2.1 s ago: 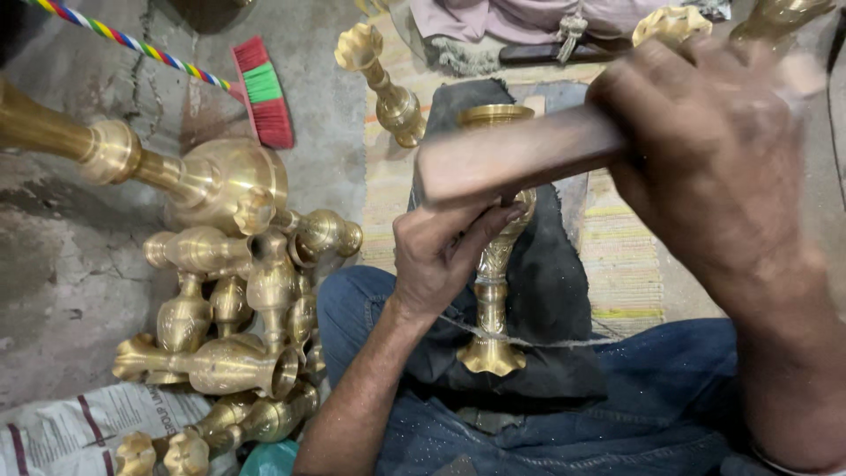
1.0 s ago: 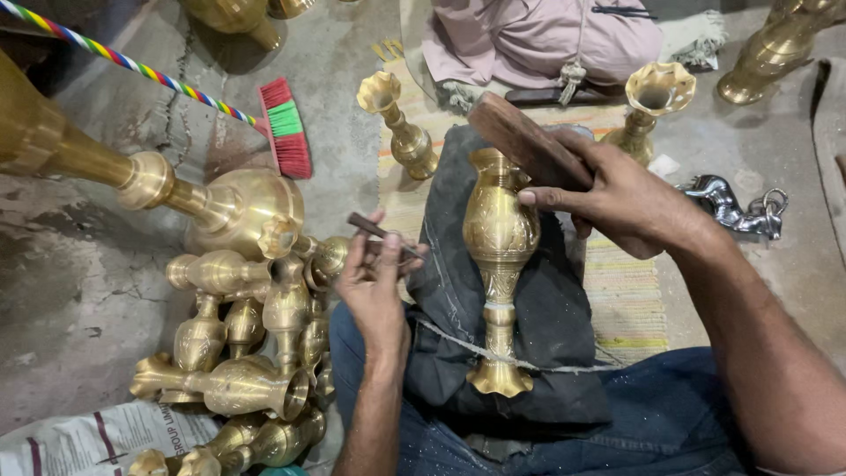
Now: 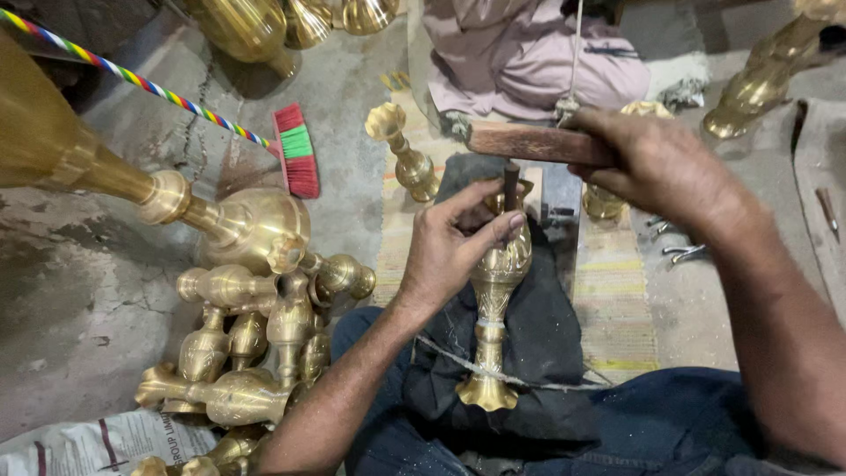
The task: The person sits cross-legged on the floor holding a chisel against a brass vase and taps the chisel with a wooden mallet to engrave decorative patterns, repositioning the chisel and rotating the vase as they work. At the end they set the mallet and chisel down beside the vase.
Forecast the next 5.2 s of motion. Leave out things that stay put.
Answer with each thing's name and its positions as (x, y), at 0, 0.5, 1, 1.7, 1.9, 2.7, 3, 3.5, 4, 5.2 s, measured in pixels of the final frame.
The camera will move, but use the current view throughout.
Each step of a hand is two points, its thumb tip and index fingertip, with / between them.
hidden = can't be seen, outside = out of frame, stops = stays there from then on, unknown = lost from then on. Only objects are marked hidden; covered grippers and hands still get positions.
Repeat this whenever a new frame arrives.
wooden mallet stick: (575, 147) (602, 146) (593, 158) (604, 138) (658, 102) (584, 156) (601, 123) (641, 105) (609, 143) (606, 128)
right hand: (581, 177)/(577, 120) (606, 165)/(600, 123) (613, 187)/(606, 139) (608, 152)/(623, 132) (601, 130)/(614, 140) (592, 177)/(589, 126) (580, 169)/(592, 124) (592, 135)/(606, 123) (580, 175)/(588, 138) (587, 172)/(600, 125)

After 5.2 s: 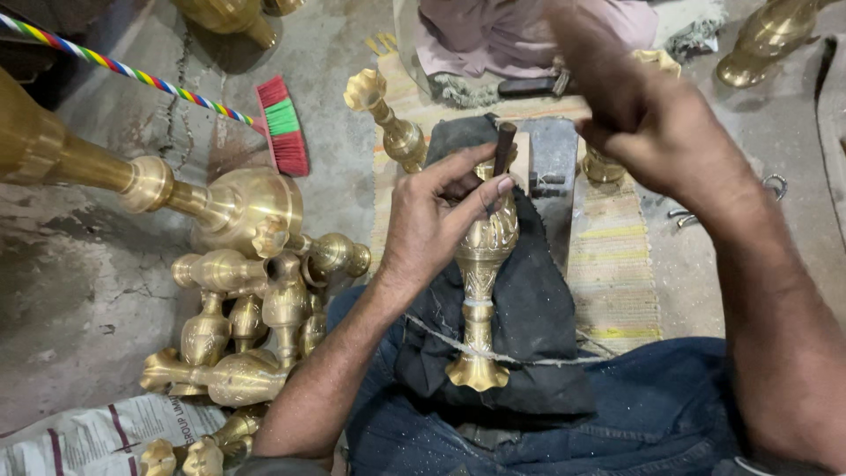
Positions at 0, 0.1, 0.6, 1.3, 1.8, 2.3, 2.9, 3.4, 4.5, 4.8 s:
wooden mallet stick: (605, 82) (585, 109) (585, 115) (579, 90) (584, 17) (579, 34) (592, 3) (582, 27) (612, 18) (650, 62)
small metal chisel: (501, 159) (501, 158) (497, 158) (471, 165) (484, 162) (497, 158) (501, 157) stops
left hand: (505, 186)/(497, 147) (504, 187)/(494, 152) (502, 184)/(493, 149) (491, 176)/(475, 159) (503, 172)/(487, 154) (515, 175)/(496, 158) (517, 176)/(496, 148) stops
right hand: (585, 133)/(599, 79) (601, 134)/(600, 87) (602, 138)/(599, 98) (597, 100)/(595, 63) (577, 10)/outside (593, 58)/(604, 27) (601, 63)/(620, 10) (600, 64)/(614, 55) (638, 84)/(648, 58) (658, 69)/(670, 44)

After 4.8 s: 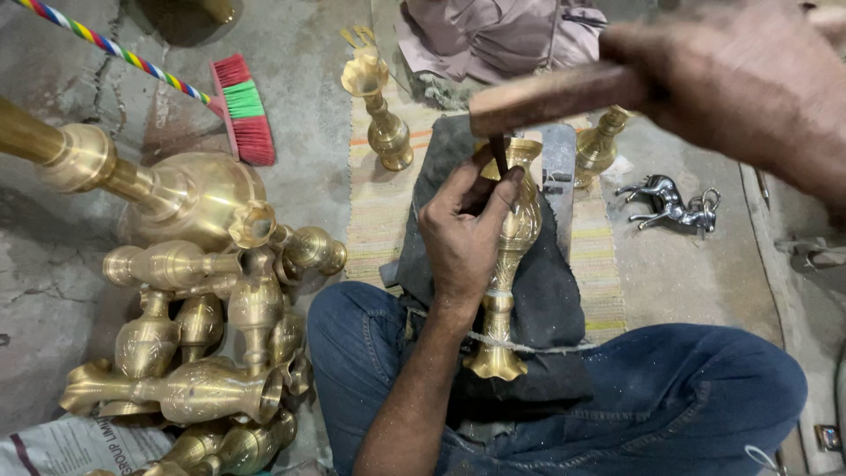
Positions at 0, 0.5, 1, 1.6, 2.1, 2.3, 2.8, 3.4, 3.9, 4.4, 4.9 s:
wooden mallet stick: (628, 82) (619, 50) (633, 42) (625, 57) (640, 43) (636, 50) (628, 94) (610, 61) (613, 58) (630, 103) (623, 107)
small metal chisel: (501, 160) (503, 159) (505, 160) (508, 162) (510, 164) (510, 165) (509, 185) (510, 171) (510, 173) stops
left hand: (516, 178)/(495, 145) (515, 177)/(496, 144) (518, 180)/(499, 148) (523, 181)/(506, 144) (524, 183)/(505, 151) (524, 185)/(505, 150) (523, 202)/(504, 163) (525, 191)/(505, 153) (525, 194)/(506, 152) stops
right hand: (636, 89)/(646, 69) (627, 80)/(627, 26) (609, 104)/(621, 79) (614, 93)/(621, 47) (608, 103)/(630, 81) (614, 95)/(627, 55) (607, 129)/(618, 87) (622, 108)/(628, 85) (625, 109)/(637, 82) (640, 115)/(648, 81) (631, 120)/(636, 84)

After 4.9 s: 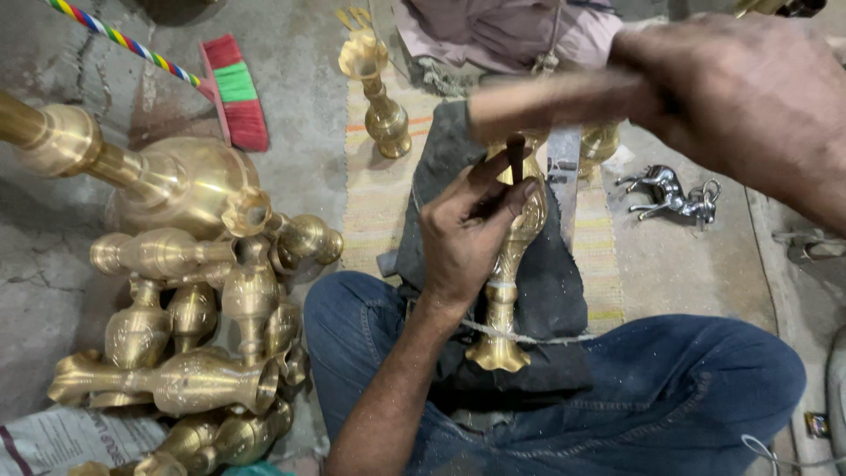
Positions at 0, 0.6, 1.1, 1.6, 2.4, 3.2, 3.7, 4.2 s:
wooden mallet stick: (628, 95) (625, 104) (609, 65) (635, 106) (634, 75) (626, 109) (607, 85) (632, 108)
left hand: (532, 187)/(514, 140) (530, 186)/(514, 145) (530, 186)/(522, 144) (532, 193)/(517, 162) (527, 201)/(518, 156) (530, 194)/(525, 164) (527, 194)/(515, 144) (532, 201)/(522, 160)
right hand: (636, 108)/(642, 71) (632, 116)/(643, 90) (623, 109)/(634, 90) (645, 120)/(650, 82) (616, 109)/(635, 70) (635, 128)/(643, 93) (615, 127)/(622, 104) (645, 117)/(652, 88)

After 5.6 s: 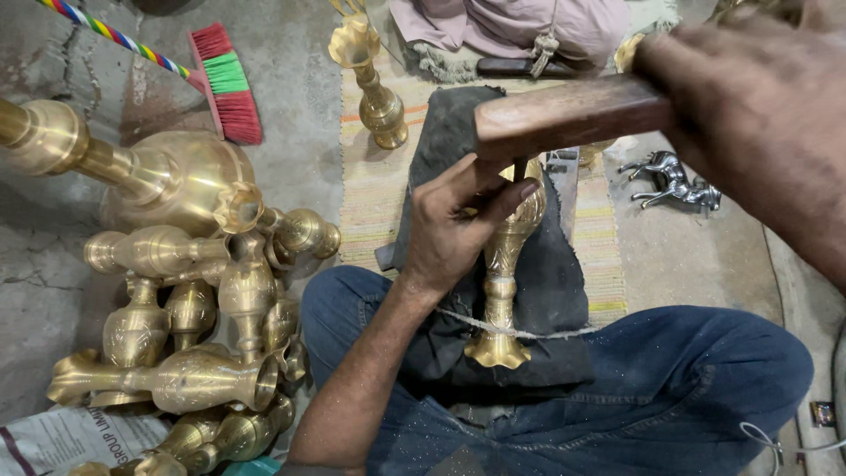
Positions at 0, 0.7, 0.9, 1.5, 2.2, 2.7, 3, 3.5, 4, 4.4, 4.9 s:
wooden mallet stick: (641, 103) (639, 112) (732, 58) (695, 68) (661, 126) (670, 101) (662, 133) (680, 83) (662, 121) (720, 67) (663, 118)
small metal chisel: (520, 172) (524, 170) (522, 168) (525, 167) (524, 171) (528, 165) (523, 169) (527, 154) (527, 162) (530, 153) (529, 163)
left hand: (529, 196)/(522, 160) (528, 202)/(525, 154) (528, 196)/(526, 147) (526, 197)/(526, 151) (524, 195)/(529, 155) (522, 200)/(528, 149) (524, 195)/(529, 155) (528, 188)/(536, 135) (531, 191)/(537, 148) (526, 186)/(530, 133) (529, 192)/(536, 152)
right hand: (655, 114)/(661, 78) (648, 135)/(649, 87) (647, 101)/(660, 97) (645, 129)/(656, 101) (663, 135)/(678, 100) (644, 142)/(672, 104) (653, 147)/(677, 113) (654, 111)/(683, 83) (651, 143)/(669, 109) (658, 109)/(678, 95) (667, 133)/(680, 95)

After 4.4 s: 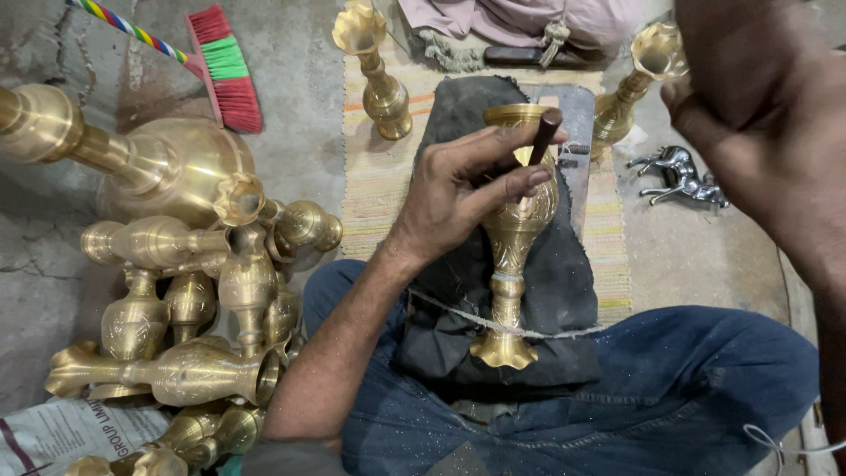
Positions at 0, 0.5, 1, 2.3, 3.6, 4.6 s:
wooden mallet stick: (740, 59) (677, 112) (681, 115) (738, 65) (567, 129) (623, 117)
small metal chisel: (539, 147) (538, 157) (537, 157) (539, 150) (389, 156) (525, 180)
left hand: (535, 181)/(540, 125) (538, 187)/(545, 145) (530, 185)/(535, 139) (525, 176)/(537, 127) (393, 151)/(390, 124) (525, 205)/(528, 163)
right hand: (674, 102)/(695, 88) (681, 127)/(697, 88) (683, 137)/(699, 95) (677, 117)/(699, 100) (540, 203)/(556, 112) (600, 136)/(610, 82)

